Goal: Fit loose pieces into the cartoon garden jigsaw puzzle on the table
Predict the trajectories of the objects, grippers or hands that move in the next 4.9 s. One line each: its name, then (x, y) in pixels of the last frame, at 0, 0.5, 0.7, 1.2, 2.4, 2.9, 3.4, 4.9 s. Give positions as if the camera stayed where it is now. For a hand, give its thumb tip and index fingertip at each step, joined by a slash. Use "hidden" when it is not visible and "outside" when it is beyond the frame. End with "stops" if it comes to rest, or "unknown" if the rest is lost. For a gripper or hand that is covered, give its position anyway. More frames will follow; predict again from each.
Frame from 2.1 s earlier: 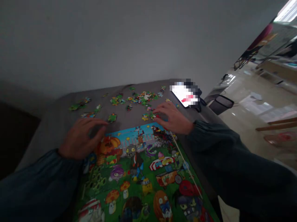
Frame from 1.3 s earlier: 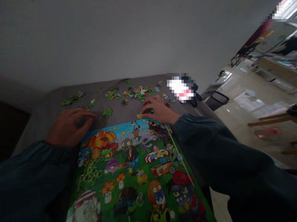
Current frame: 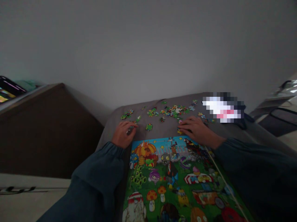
light blue sky puzzle piece: (134, 122) (134, 122) (134, 122) (136, 122) (186, 160) (193, 143) (191, 132) (189, 128)
left hand: (134, 128)/(137, 127) (130, 125)/(127, 121) (133, 124)/(130, 122) (132, 121)/(131, 124) (143, 130)/(145, 134) (144, 132)/(145, 134) (145, 132)/(145, 134) (142, 133)/(143, 135)
right hand: (180, 130)/(176, 130) (186, 131)/(182, 132) (185, 132)/(181, 133) (186, 131)/(181, 132) (185, 161)/(177, 160) (192, 142)/(182, 142) (190, 136)/(191, 130) (191, 143)/(186, 129)

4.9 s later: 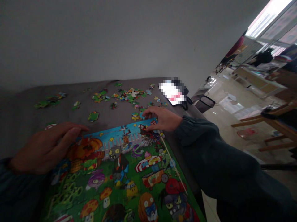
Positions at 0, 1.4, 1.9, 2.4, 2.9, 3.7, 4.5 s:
light blue sky puzzle piece: (142, 115) (137, 121) (136, 128) (138, 123) (130, 130) (115, 138) (111, 137)
left hand: (77, 130)/(85, 132) (82, 130)/(88, 132) (82, 130)/(89, 132) (82, 131)/(89, 132) (82, 130)/(91, 130) (85, 133)/(93, 133) (87, 134)/(95, 133)
right hand: (145, 131)/(141, 117) (145, 133)/(137, 123) (147, 140)/(136, 131) (142, 127)/(139, 125) (133, 133)/(128, 130) (119, 142)/(116, 135) (115, 145)/(110, 137)

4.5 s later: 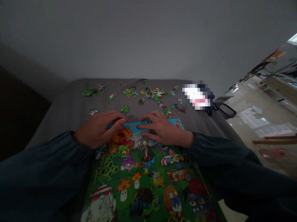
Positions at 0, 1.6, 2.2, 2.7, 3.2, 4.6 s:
light blue sky puzzle piece: (138, 128) (133, 127) (129, 129) (129, 127) (132, 127) (134, 127)
left hand: (124, 121)/(126, 122) (122, 129)/(115, 140) (123, 131)/(117, 140) (121, 135)/(114, 142) (118, 152)/(116, 159) (128, 141)/(124, 141)
right hand: (141, 136)/(137, 128) (135, 133)/(139, 128) (131, 134)/(130, 128) (134, 134)/(131, 131) (133, 133)/(136, 131) (154, 126)/(149, 124)

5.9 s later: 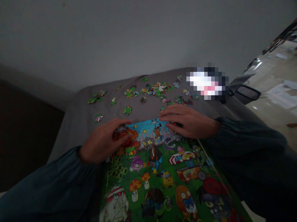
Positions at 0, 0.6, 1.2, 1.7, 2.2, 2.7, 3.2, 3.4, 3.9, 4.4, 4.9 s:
grey and orange puzzle piece: (118, 132) (119, 130) (125, 128) (129, 128) (132, 129) (138, 137) (141, 137) (145, 140) (143, 136) stops
left hand: (130, 134)/(131, 124) (133, 136)/(124, 130) (129, 126)/(131, 120) (132, 127)/(132, 121) (134, 130)/(133, 123) (139, 140)/(136, 136) (141, 136)/(138, 140) (144, 140)/(143, 143) (142, 148)/(144, 132) (141, 149)/(140, 127) (141, 148)/(140, 129)
right hand: (167, 125)/(158, 123) (167, 125)/(158, 124) (167, 126)/(158, 124) (167, 126)/(159, 124) (166, 128)/(157, 126) (166, 128)/(157, 125) (166, 128)/(157, 125) (166, 127)/(157, 125) (166, 131)/(156, 130) (161, 161)/(147, 151) (161, 158)/(149, 147)

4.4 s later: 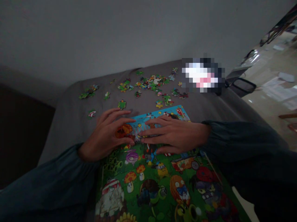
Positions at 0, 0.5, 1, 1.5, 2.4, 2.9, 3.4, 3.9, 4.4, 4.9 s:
left hand: (135, 143)/(134, 122) (136, 143)/(135, 124) (137, 142)/(134, 125) (135, 140)/(131, 126) (112, 115)/(113, 113) (96, 108)/(99, 107) (100, 105)/(102, 105) (102, 104)/(106, 103) (104, 106)/(110, 104) (110, 104)/(107, 102)
right hand: (156, 154)/(142, 144) (156, 151)/(143, 141) (156, 151)/(143, 143) (152, 154)/(142, 142) (161, 103)/(156, 97) (184, 83)/(180, 74) (167, 82)/(164, 76) (161, 82)/(160, 80) (162, 81)/(159, 79) (163, 88)/(157, 89)

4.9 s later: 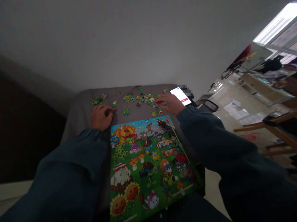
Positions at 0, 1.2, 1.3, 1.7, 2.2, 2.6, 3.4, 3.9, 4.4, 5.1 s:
red and white patterned puzzle piece: (155, 102) (122, 172) (121, 173) (168, 163) (171, 151) (178, 152) (162, 144) stops
left hand: (116, 111)/(113, 109) (106, 187)/(110, 177) (108, 188)/(111, 177) (113, 181)/(114, 170) (115, 176)/(114, 166) (114, 175)/(113, 166) (113, 176)/(113, 167) (113, 175)/(114, 167) (114, 173)/(114, 167) (108, 172)/(109, 165)
right hand: (158, 104)/(154, 104) (125, 178)/(123, 178) (126, 179)/(123, 179) (175, 165)/(166, 162) (181, 155)/(173, 158) (180, 152)/(180, 152) (168, 146)/(162, 144) (171, 149)/(167, 142) (178, 166)/(170, 153) (183, 159)/(176, 148)

